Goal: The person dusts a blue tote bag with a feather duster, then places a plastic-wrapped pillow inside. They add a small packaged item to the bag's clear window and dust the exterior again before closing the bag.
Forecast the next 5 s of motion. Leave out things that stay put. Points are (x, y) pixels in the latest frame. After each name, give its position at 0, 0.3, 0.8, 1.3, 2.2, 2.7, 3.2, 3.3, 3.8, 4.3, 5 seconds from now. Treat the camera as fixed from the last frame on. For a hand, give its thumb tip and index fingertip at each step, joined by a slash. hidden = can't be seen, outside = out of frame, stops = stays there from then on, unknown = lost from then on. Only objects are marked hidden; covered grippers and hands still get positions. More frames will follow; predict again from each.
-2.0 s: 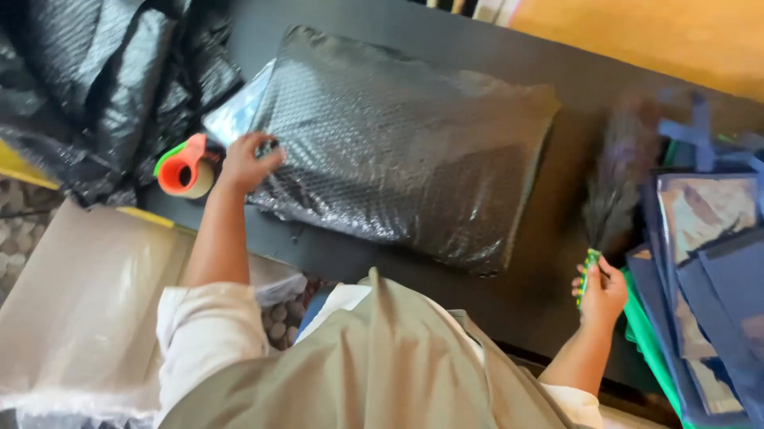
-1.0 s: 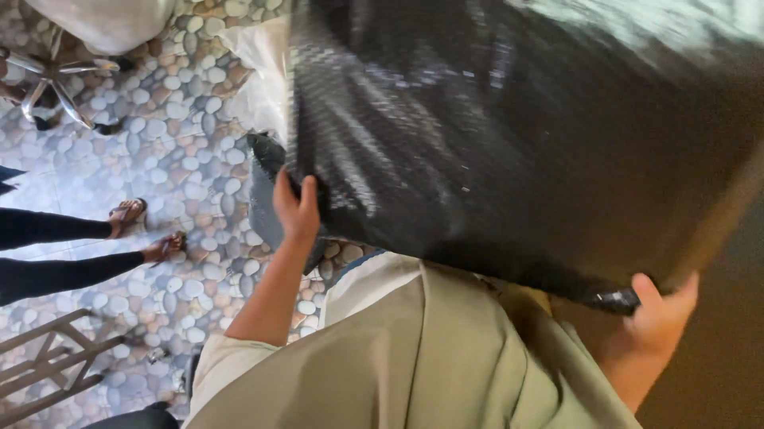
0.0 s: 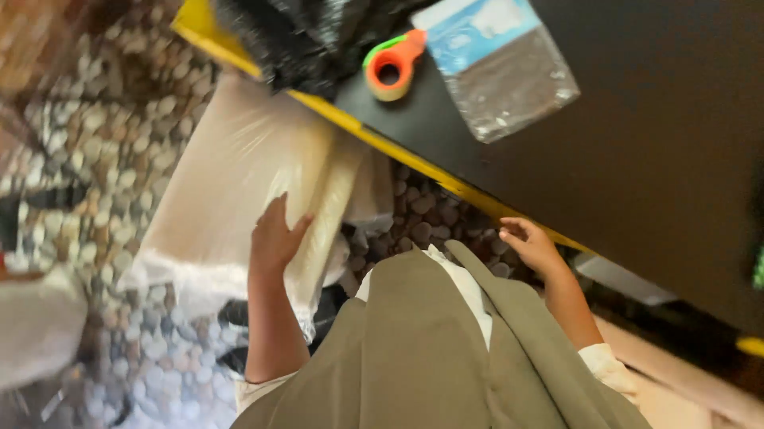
feather duster with green handle: (757, 244) (757, 244) (757, 244) (757, 244) (757, 244) (757, 244) (757, 244) (757, 244) (757, 244) (757, 244) outside
blue tote bag with clear window: outside outside outside outside (644, 178) (592, 125) (612, 112) (606, 112) stops
clear packet with blue label: (495, 62) (495, 62) (495, 62) (495, 62) (495, 62) (495, 62) (495, 62) (495, 62) (433, 23) outside outside
left hand: (311, 213)/(283, 196) (474, 218)/(472, 186) (560, 206)/(557, 181) (601, 205)/(588, 184) (535, 114)/(526, 108) (436, 91)/(424, 72) (486, 132)/(472, 97) (487, 128)/(473, 93) (441, 61)/(417, 66) outside (457, 134)/(433, 100)
right hand: (500, 235)/(503, 219) (572, 267)/(578, 254) outside outside outside (661, 216)/(697, 207) (665, 210)/(690, 203) (664, 212)/(690, 205) (663, 213)/(695, 201) (672, 216)/(692, 210) (747, 227)/(748, 229)

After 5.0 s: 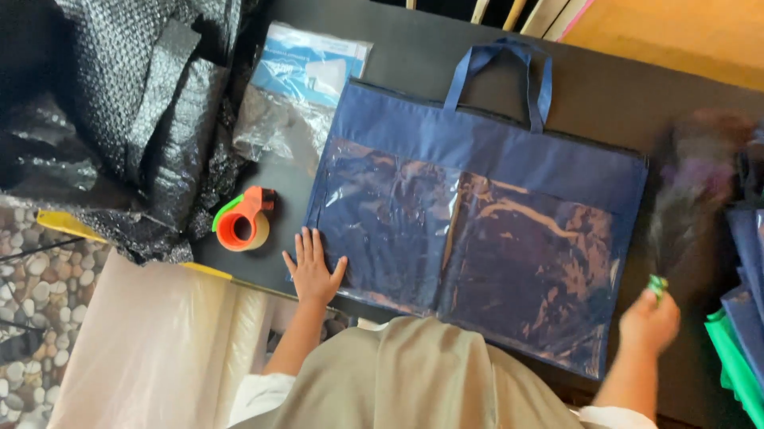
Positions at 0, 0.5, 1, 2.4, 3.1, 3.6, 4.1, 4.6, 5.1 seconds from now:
feather duster with green handle: (683, 214) (425, 191) (420, 200) (446, 276) (480, 264) (502, 302) (504, 301) (527, 285) (695, 272)
right hand: (652, 293)/(655, 292) (504, 246)/(501, 244) (497, 245)/(492, 230) (535, 322)/(526, 303) (559, 322)/(556, 303) (586, 357)/(578, 342) (585, 372)/(576, 356) (593, 367)/(587, 350) (664, 362)/(677, 354)

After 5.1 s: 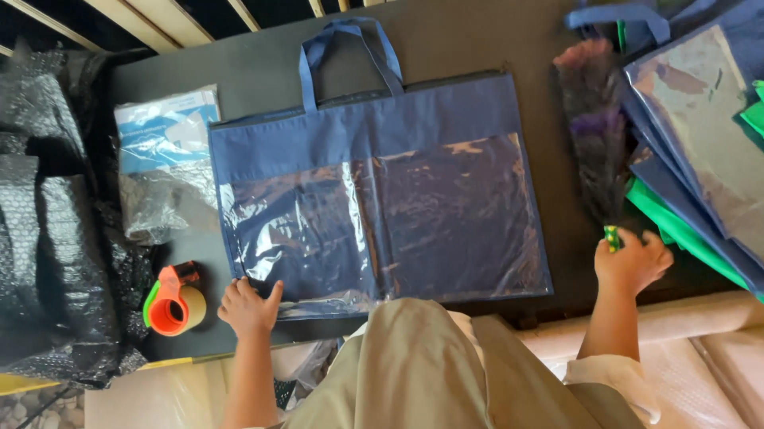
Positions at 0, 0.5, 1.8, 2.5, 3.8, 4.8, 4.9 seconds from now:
feather duster with green handle: (599, 149) (604, 160) (604, 160) (324, 248) (323, 205) (406, 257) (429, 194)
blue tote bag with clear window: (377, 200) (372, 202) (379, 184) stops
left hand: (279, 282)/(242, 279) (243, 195)/(236, 198) (237, 274)/(231, 264) (296, 281)/(259, 271) stops
right hand: (610, 243)/(617, 230) (498, 141)/(503, 141) (552, 201)/(564, 177) (417, 251)/(407, 227) (410, 217)/(407, 208) (500, 254)/(496, 242) (514, 229)/(512, 220)

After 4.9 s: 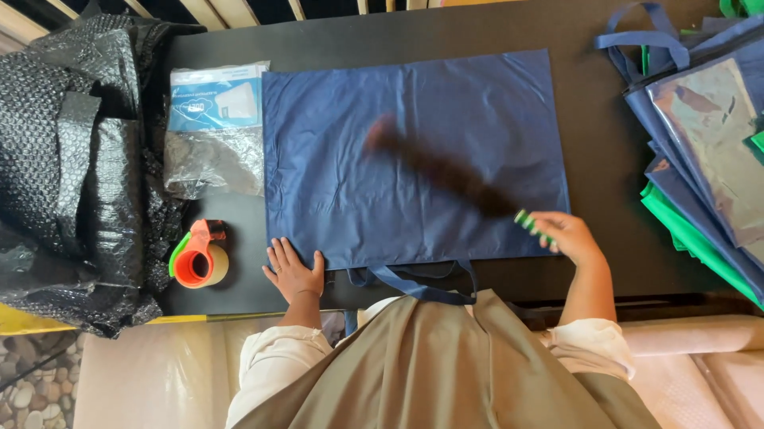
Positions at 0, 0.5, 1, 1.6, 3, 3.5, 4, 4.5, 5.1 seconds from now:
feather duster with green handle: (458, 182) (443, 214) (462, 236) (487, 222) (622, 170) stops
blue tote bag with clear window: (413, 163) (413, 163) (413, 163) (413, 163) (406, 173) (410, 164) (386, 126) (442, 153) (434, 146)
left hand: (318, 255)/(283, 239) (317, 255)/(283, 240) (318, 255)/(283, 239) (317, 255)/(282, 239) (484, 270)/(462, 200) (532, 181)/(529, 184) (324, 224)/(316, 208) (330, 239)/(315, 238) (204, 428)/outside
right hand: (537, 223)/(534, 216) (529, 235)/(526, 226) (550, 263)/(547, 254) (568, 267)/(566, 258) (485, 218)/(490, 207) (442, 231)/(462, 203) (481, 218)/(474, 217) (430, 261)/(422, 245) (386, 234)/(378, 224)

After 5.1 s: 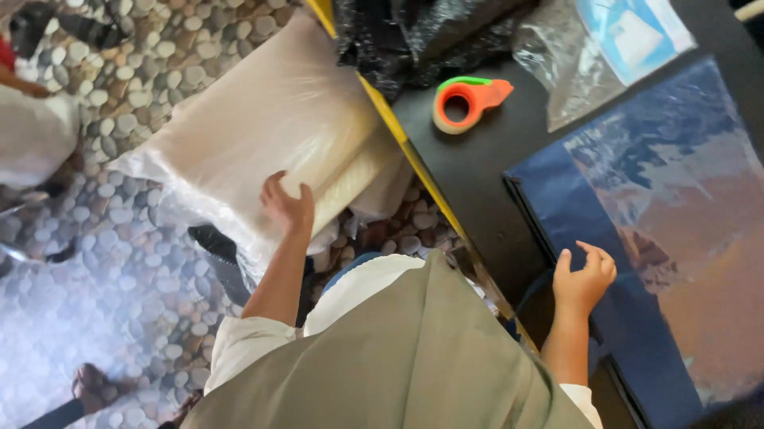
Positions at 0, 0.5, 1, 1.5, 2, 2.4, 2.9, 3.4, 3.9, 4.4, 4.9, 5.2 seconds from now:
feather duster with green handle: outside outside outside outside outside outside outside (714, 248) (698, 228) (738, 264) outside (644, 305)
plastic-wrapped white pillow: (245, 143) (264, 136) (245, 190) (222, 165) (616, 185) (652, 268) (657, 267) (654, 268) (661, 274) (690, 287) stops
left hand: (302, 188)/(282, 173) (257, 203)/(230, 225) (151, 265)/(164, 280) (144, 288)/(143, 283) (417, 133)/(421, 119) (577, 164)/(539, 162) (569, 161)/(533, 165) (556, 163)/(524, 165) (562, 162)/(529, 162) (614, 190)/(620, 156) (609, 217)/(621, 186) (603, 219)/(606, 192)
right hand: (565, 255)/(577, 246) (354, 209)/(350, 198) (341, 150)/(376, 136) (362, 141)/(374, 140) (722, 377)/(710, 386) (699, 428)/(693, 421) (675, 424)/(681, 424) (668, 333)/(677, 323) (666, 318)/(671, 308) (679, 342)/(683, 330) (702, 409)/(709, 402) (665, 412)/(664, 394)

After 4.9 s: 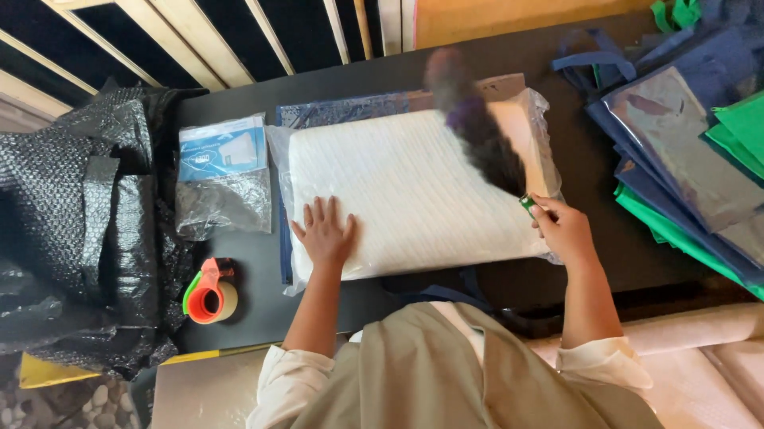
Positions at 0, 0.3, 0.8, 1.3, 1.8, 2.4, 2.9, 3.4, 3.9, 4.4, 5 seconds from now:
feather duster with green handle: (487, 143) (421, 226) (424, 221) (455, 228) (463, 239) (488, 210) (533, 165) (588, 180) (588, 180) (588, 180) (596, 133)
plastic-wrapped white pillow: (418, 188) (418, 188) (418, 188) (418, 188) (418, 188) (418, 188) (418, 188) (420, 187) (421, 216) (419, 181) (415, 188)
left hand: (351, 217)/(333, 199) (351, 222)/(336, 209) (351, 218)/(331, 200) (349, 217)/(332, 199) (347, 216)/(331, 199) (347, 216)/(330, 199) (321, 219)/(314, 204) (298, 246)/(293, 251) (228, 240)/(227, 214) (310, 250)/(298, 254) (345, 251)/(317, 227)
right hand: (535, 210)/(533, 200) (516, 248)/(507, 238) (514, 248)/(506, 238) (546, 265)/(539, 254) (556, 283)/(550, 269) (569, 270)/(566, 259) (584, 248)/(584, 236) (567, 221)/(555, 224) (593, 192)/(629, 147) (537, 231)/(556, 202) (605, 228)/(604, 223)

